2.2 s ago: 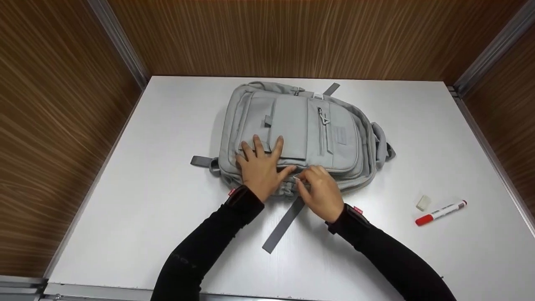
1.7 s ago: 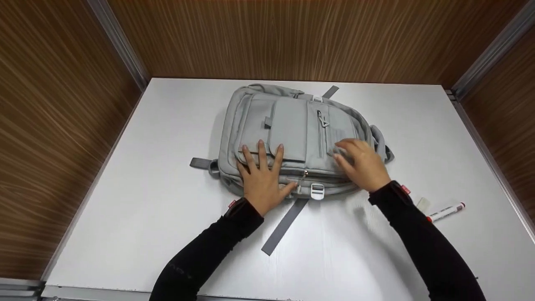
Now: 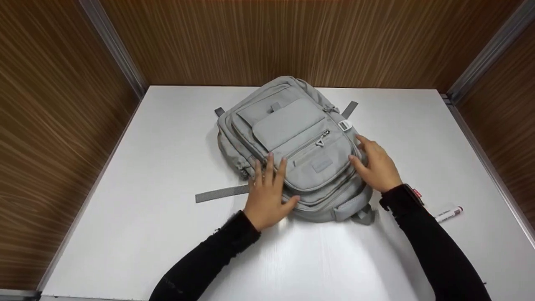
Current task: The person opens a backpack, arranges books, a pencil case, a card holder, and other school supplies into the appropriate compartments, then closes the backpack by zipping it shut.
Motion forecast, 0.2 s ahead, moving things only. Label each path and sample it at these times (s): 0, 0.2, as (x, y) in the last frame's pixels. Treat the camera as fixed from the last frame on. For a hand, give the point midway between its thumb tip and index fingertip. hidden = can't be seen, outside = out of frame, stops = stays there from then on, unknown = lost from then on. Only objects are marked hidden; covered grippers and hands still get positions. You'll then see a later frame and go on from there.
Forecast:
left hand: (290, 171) (301, 180)

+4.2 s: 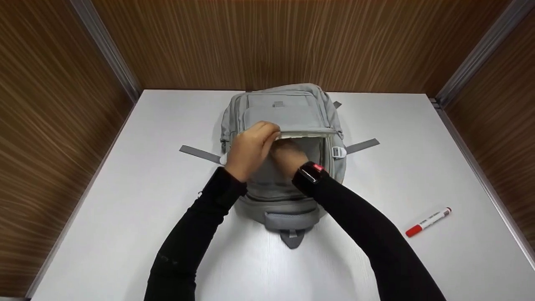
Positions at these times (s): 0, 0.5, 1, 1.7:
left hand: (283, 131) (283, 131) (282, 137) (284, 154)
right hand: (278, 146) (272, 146) (285, 172) (364, 182)

